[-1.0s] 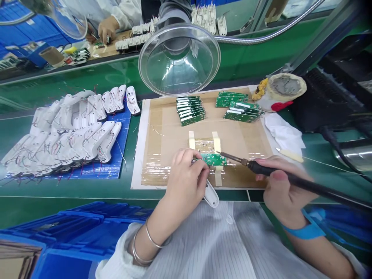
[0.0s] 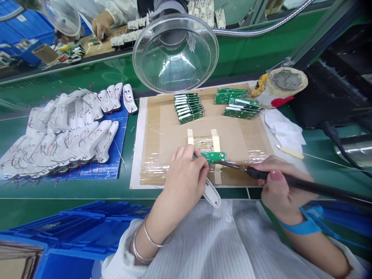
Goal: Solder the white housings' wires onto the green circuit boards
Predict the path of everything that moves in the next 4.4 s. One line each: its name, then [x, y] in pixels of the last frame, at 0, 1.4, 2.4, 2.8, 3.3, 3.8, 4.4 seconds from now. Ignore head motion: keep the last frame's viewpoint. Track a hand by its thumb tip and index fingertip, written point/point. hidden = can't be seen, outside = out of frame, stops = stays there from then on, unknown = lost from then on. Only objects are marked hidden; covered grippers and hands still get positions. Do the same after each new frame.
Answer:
black soldering iron: [279, 178] hidden [273, 182] [273, 183] [282, 178] stops

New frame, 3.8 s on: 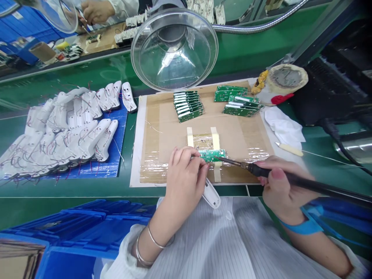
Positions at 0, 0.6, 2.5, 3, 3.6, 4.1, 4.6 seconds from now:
black soldering iron: [282, 176] [280, 176] [284, 130] [230, 154] [230, 156] [260, 151] [251, 159]
white housing with wires: [208, 191] [208, 193] [89, 72] [81, 56] stops
green circuit board: [212, 156] [212, 156] [109, 67] [100, 54] stops
white housing with wires: [128, 96] [128, 96] hidden [146, 126] [178, 176] [177, 183] [178, 185]
green circuit board: [244, 101] [244, 101] [240, 109] [205, 156] [207, 156] [210, 156] [210, 156]
left hand: [206, 164]/[205, 167] [203, 164]/[204, 165] [132, 90]/[123, 89] [123, 127]/[127, 129] [171, 141]/[174, 138] [189, 148]/[191, 150] [191, 153]/[191, 159]
right hand: [267, 168]/[257, 166] [265, 169]/[256, 166] [251, 124]/[252, 105] [220, 157]/[207, 140] [215, 158]/[207, 145] [245, 145]/[237, 143] [232, 156]/[227, 154]

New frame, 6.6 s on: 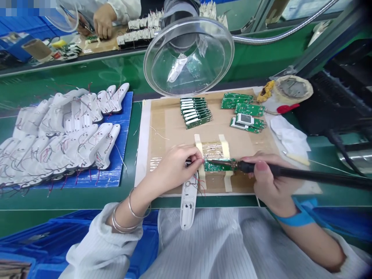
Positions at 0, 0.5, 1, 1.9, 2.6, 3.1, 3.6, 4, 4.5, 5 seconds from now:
black soldering iron: [272, 170] hidden hidden [244, 169] [250, 169] [251, 167] [277, 157] [267, 171] [265, 175] [280, 169]
white housing with wires: [189, 198] [189, 194] [190, 192] [193, 197] [200, 204] [168, 159] [168, 164] stops
left hand: [202, 160]/[201, 166] [201, 160]/[201, 165] [200, 160]/[201, 165] [196, 181]/[206, 177] [207, 180]/[212, 178] [193, 169]/[195, 172] [197, 169]/[200, 169] [198, 169]/[200, 169] [197, 169]/[200, 170] [192, 168]/[200, 166]

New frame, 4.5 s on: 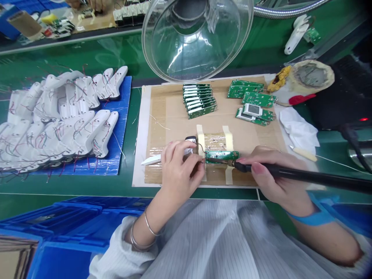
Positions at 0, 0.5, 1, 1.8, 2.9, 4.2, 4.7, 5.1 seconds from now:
black soldering iron: [272, 170] [291, 164] [288, 154] [270, 157] [274, 158] hidden [277, 161] [264, 141]
white housing with wires: [170, 155] [168, 153] [168, 147] [169, 145] [169, 143] [168, 141] [169, 146] [169, 146]
white housing with wires: hidden hidden hidden [69, 78] [69, 78] [69, 78] [69, 78] [92, 63]
left hand: [199, 161]/[201, 161] [193, 159]/[202, 158] [196, 155]/[201, 152] [199, 154]/[199, 156] [201, 155]/[202, 156] [196, 153]/[197, 154] [161, 150]/[165, 139] [90, 70]/[84, 62]
right hand: [249, 164]/[241, 163] [284, 154]/[269, 154] [276, 150]/[266, 144] [248, 151]/[241, 151] [258, 149]/[248, 153] unknown

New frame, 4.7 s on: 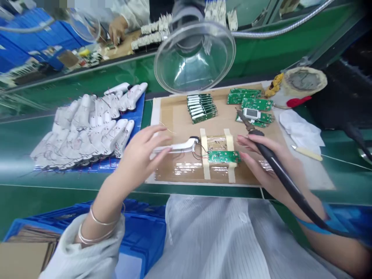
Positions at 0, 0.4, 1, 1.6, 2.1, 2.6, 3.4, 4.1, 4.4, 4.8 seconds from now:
black soldering iron: [270, 157] [261, 141] [264, 142] [268, 153] [233, 159] [258, 151] [262, 159] [252, 168] [249, 169] [245, 174]
white housing with wires: [177, 146] [177, 146] [177, 146] [174, 148] [176, 146] [175, 146] [176, 147] [178, 146] [216, 180] [218, 180]
white housing with wires: [117, 89] [118, 85] [129, 83] [131, 114] stops
left hand: [170, 149]/[173, 140] [116, 90]/[112, 84] [128, 87]/[128, 84] [198, 161]/[200, 159] [204, 156]/[205, 156] [204, 155]/[205, 155] [203, 156]/[203, 157] [190, 159]/[194, 153] [206, 192]/[209, 165] [211, 170]/[209, 171]
right hand: [240, 158]/[246, 137] [243, 148]/[248, 128] [243, 149]/[248, 126] [241, 159]/[253, 137] [214, 158]/[212, 141] [236, 148]/[235, 132] [243, 155]/[237, 155] [233, 165]/[228, 151] [227, 187]/[231, 154] [224, 194]/[226, 156]

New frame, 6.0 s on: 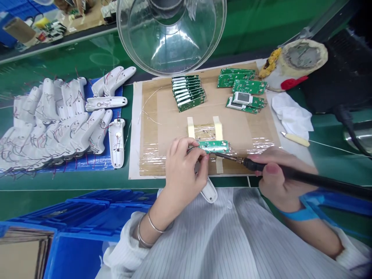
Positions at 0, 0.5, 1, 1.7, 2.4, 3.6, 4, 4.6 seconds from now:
black soldering iron: [276, 170] [278, 169] [278, 167] [277, 168] [272, 113] [230, 149] [231, 150] [269, 133]
white housing with wires: [205, 186] [204, 186] [204, 186] [206, 185] [204, 181] [77, 13] stops
green circuit board: [248, 99] [248, 99] [248, 99] [248, 99] [247, 101] [208, 146] stops
white housing with wires: [107, 80] [107, 80] [107, 80] [107, 80] [107, 80] [121, 90] [182, 170] [180, 168]
left hand: [206, 155]/[206, 158] [205, 156]/[205, 159] [206, 155]/[205, 157] [206, 155]/[206, 157] [187, 155]/[197, 148] [107, 90]/[108, 99] [163, 150]/[170, 145] [191, 136]/[192, 135]
right hand: [258, 163]/[251, 160] [259, 161]/[252, 157] [261, 158]/[254, 156] [259, 159]/[252, 158] [247, 114]/[251, 90] [217, 154]/[208, 136] [216, 154]/[208, 137] [249, 129]/[252, 113]

